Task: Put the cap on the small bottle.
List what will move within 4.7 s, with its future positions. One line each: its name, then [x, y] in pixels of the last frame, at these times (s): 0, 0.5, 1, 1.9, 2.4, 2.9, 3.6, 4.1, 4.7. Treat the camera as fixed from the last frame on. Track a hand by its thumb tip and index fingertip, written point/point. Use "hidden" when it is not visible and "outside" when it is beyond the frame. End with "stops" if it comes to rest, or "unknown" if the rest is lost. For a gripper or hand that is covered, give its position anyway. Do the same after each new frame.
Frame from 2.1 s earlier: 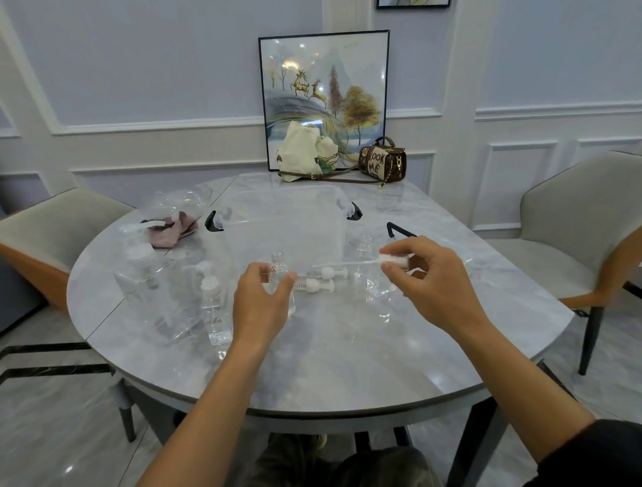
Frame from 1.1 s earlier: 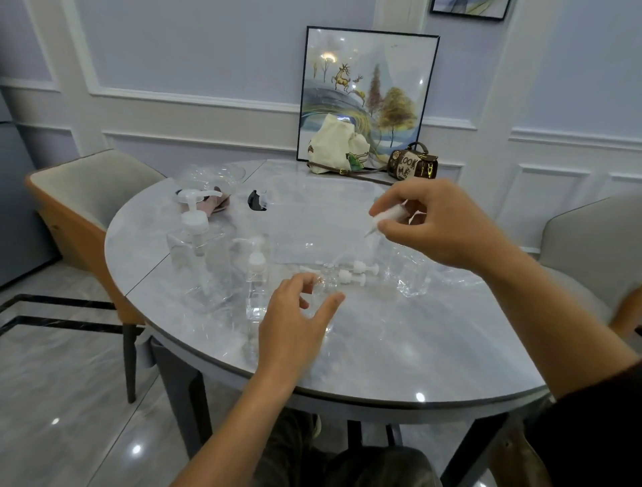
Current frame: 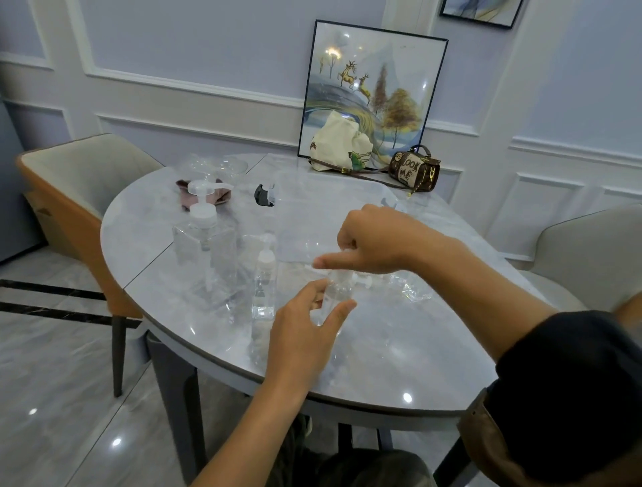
clear slim spray bottle: [337, 298] [338, 298] [336, 301] [336, 308] [328, 298] [305, 289] stops
white spray cap with tube: [345, 261] [346, 262] [347, 261] [349, 265] [335, 260] [310, 248] stops
small clear bottle: [414, 288] [414, 288] [414, 288] [414, 288] [414, 288] [414, 288] [414, 288] [427, 288] [424, 283]
white pump cap with tube: hidden hidden hidden hidden hidden [353, 275] [433, 246] [539, 246] [504, 243]
left hand: [353, 298]/[334, 282] [353, 301]/[335, 282] [353, 300]/[336, 286] [359, 306]/[340, 296] [349, 302]/[326, 288] [320, 298]/[289, 252] [343, 305]/[340, 267] [446, 280]/[419, 254] [437, 269]/[419, 256]
right hand: [316, 263]/[366, 257] [319, 243]/[344, 247] [326, 270]/[329, 257] [321, 268]/[366, 283] [340, 241]/[364, 280] [349, 280]/[348, 267] [423, 244]/[420, 245] [522, 244]/[528, 244] [483, 242]/[488, 241]

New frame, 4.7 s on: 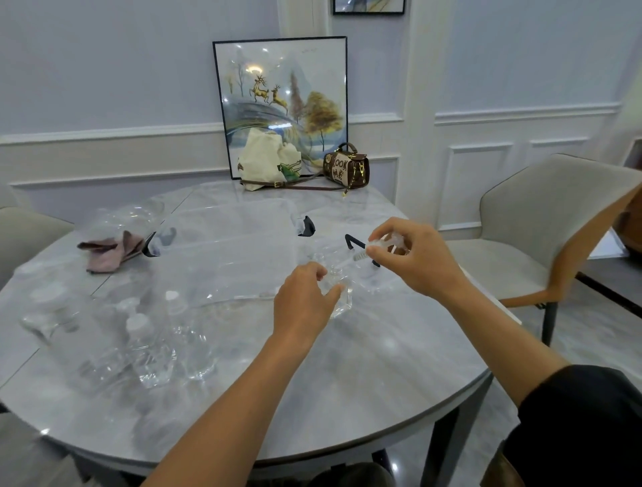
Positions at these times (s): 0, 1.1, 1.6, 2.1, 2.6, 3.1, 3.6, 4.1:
small clear bottle: [337, 296] [277, 357] [267, 361] [270, 360] [266, 360] stops
white pump cap with tube: [381, 246] [291, 309] stops
left hand: [341, 281]/[324, 271] [291, 346]/[279, 335] [290, 354]/[275, 333] stops
right hand: [368, 247]/[373, 245] [288, 325]/[267, 323] [262, 323]/[299, 310] [266, 337]/[296, 320] [271, 327]/[310, 320] [262, 325]/[310, 323] stops

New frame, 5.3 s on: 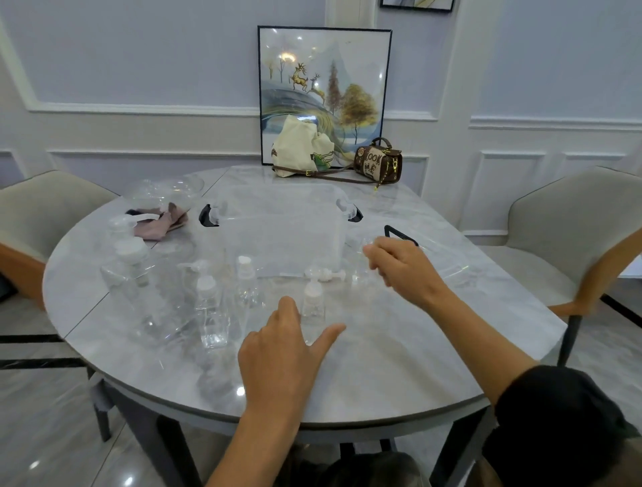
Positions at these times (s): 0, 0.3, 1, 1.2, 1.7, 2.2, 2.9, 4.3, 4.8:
small clear bottle: [313, 317] [292, 303] stops
white pump cap with tube: [314, 287] [291, 267] stops
small clear bottle: [359, 264] [359, 264] [361, 301] [356, 306] [356, 305] [353, 304] [355, 314] [349, 336] [349, 336]
white pump cap with tube: [326, 275] [326, 275] [326, 275] [326, 275] [326, 275] [382, 251] [391, 250] [354, 298] [352, 300]
left hand: [347, 323]/[294, 327] [370, 345]/[348, 355] [363, 328]/[325, 277] [370, 335]/[333, 285] [357, 324]/[342, 288] [372, 319]/[347, 272] [373, 328]/[350, 290] [368, 343]/[341, 305] [368, 344]/[341, 305]
right hand: [363, 248]/[378, 269] [359, 258]/[373, 238] [349, 308]/[359, 293] [363, 319]/[351, 287] [343, 280]/[337, 268] [395, 244]/[397, 251] [394, 243]/[404, 247] [345, 318]/[336, 296] [349, 313]/[353, 300]

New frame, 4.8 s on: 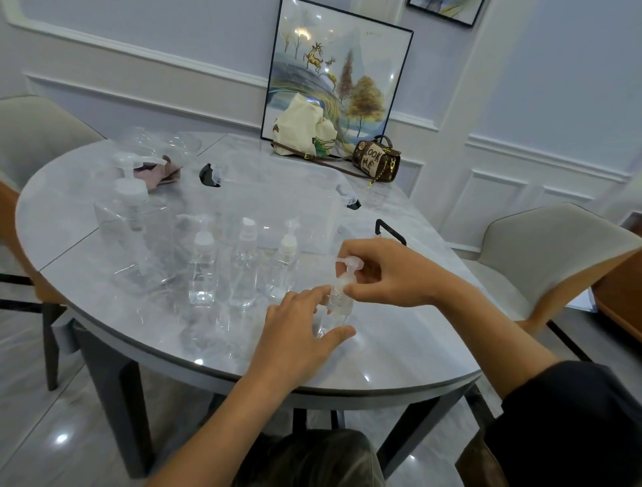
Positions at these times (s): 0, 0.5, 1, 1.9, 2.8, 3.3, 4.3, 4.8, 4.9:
small clear bottle: [335, 312] [335, 313] [336, 312] [338, 315] [337, 315] [332, 314] [319, 296] [307, 276] [307, 276]
white pump cap with tube: [347, 278] [350, 277] [352, 277] [353, 279] [352, 281] [348, 283] [331, 259] [313, 235] [313, 235]
left hand: [353, 322]/[332, 283] [354, 323]/[333, 285] [353, 324]/[334, 289] [355, 325]/[338, 291] [358, 329]/[339, 290] [360, 326]/[324, 301] [272, 302]/[262, 303] [237, 294]/[178, 241] [239, 292]/[186, 235]
right hand: [340, 290]/[346, 279] [339, 290]/[355, 283] [332, 281]/[368, 287] [325, 282]/[367, 293] [333, 287]/[367, 293] [326, 291]/[367, 298] [309, 263]/[350, 278] [289, 254]/[329, 262] [283, 264]/[315, 255]

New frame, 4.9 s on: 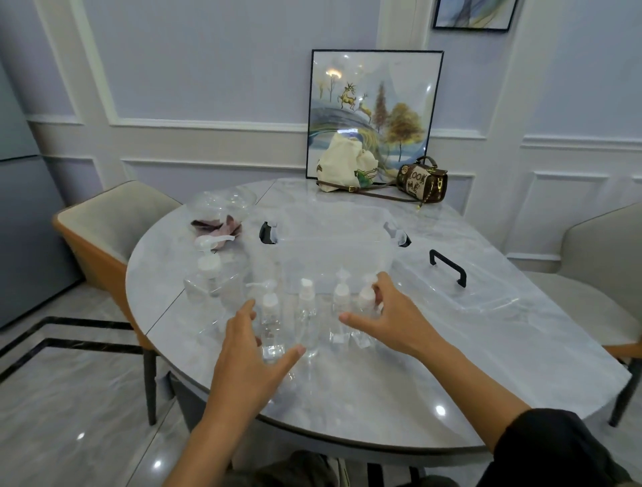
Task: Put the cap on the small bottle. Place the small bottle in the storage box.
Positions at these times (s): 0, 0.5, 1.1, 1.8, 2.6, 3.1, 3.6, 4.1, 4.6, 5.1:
clear slim spray bottle: [307, 327] [311, 329] [311, 326] [312, 331] [312, 331] [312, 331] [312, 334] [315, 317] [319, 213] [313, 240]
white spray cap with tube: [307, 289] [311, 291] [311, 291] [312, 290] [312, 290] [312, 290] [310, 291] [308, 267] [326, 157] hidden
small clear bottle: [340, 323] [332, 327] [333, 330] [333, 330] [333, 330] [333, 330] [333, 332] [346, 312] [363, 205] [346, 232]
white pump cap with tube: [342, 289] [331, 293] [333, 287] [333, 287] [333, 287] [333, 287] [336, 282] [357, 253] [375, 144] hidden
small clear bottle: [365, 326] [352, 323] [354, 326] [354, 326] [354, 326] [354, 326] [353, 328] [369, 306] [388, 207] [365, 232]
white pump cap with tube: [367, 294] [352, 288] [353, 283] [353, 283] [353, 283] [353, 283] [355, 277] [378, 250] hidden hidden
small square pump bottle: [271, 327] [287, 326] [286, 324] [287, 324] [287, 327] [287, 327] [290, 326] [292, 303] [293, 203] [292, 240]
clear plastic storage box: [333, 252] [333, 252] [333, 252] [325, 259] [323, 266] stops
left hand: [304, 347]/[254, 297] [314, 343]/[300, 307] [319, 344]/[300, 306] [316, 346]/[295, 316] [288, 313]/[269, 283] [321, 295]/[309, 278] [323, 290]/[317, 281] [323, 270]/[319, 261] [344, 154]/[328, 156] [332, 205]/[310, 206]
right hand: [341, 316]/[371, 302] [333, 329]/[330, 306] [384, 299]/[368, 278] [372, 254]/[364, 250] [357, 277]/[346, 262] [328, 294]/[333, 286] [329, 294]/[333, 291] [348, 270]/[353, 266] [369, 159]/[376, 158] [343, 212]/[352, 214]

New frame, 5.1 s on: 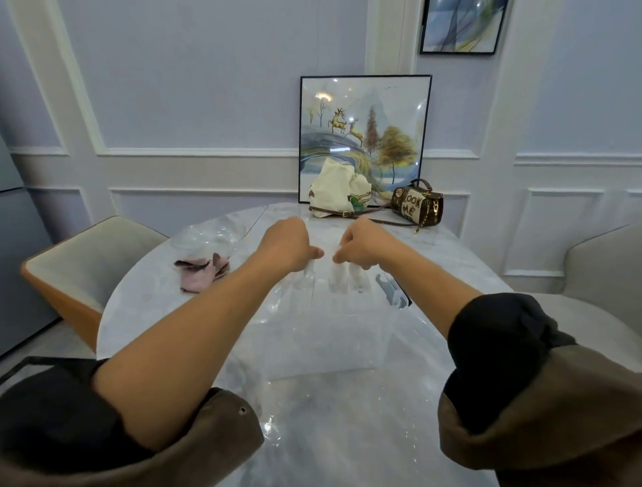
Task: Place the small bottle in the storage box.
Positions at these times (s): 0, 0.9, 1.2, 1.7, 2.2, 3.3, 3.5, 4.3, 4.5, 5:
clear slim spray bottle: [304, 287] [297, 323] [291, 329] [289, 345] stops
small clear bottle: [339, 276] [333, 320] [320, 327] [321, 344] stops
small clear bottle: [360, 279] [353, 315] [346, 317] [351, 336] stops
small square pump bottle: [280, 292] [273, 320] [268, 323] [263, 325] [266, 318] [273, 318] [273, 326] stops
large clear pump bottle: [189, 374] [189, 374] [189, 374] [189, 374] [189, 374] [189, 374] [189, 374] [189, 374] [177, 371] [155, 334]
left hand: [322, 250]/[298, 254] [310, 277]/[298, 270] [302, 289]/[301, 272] [298, 288]/[300, 284] [267, 283]/[272, 280] [286, 280]/[284, 272] [289, 289]/[289, 272] [218, 321]/[208, 296] [202, 333]/[196, 302] [200, 256]/[175, 258]
right hand: [335, 258]/[346, 258] [317, 281]/[323, 275] [326, 286]/[310, 279] [328, 282]/[320, 271] [330, 291]/[335, 282] [318, 288]/[324, 287] [318, 290]/[324, 290] [310, 273]/[316, 279] [310, 261]/[314, 268] [313, 262]/[318, 268]

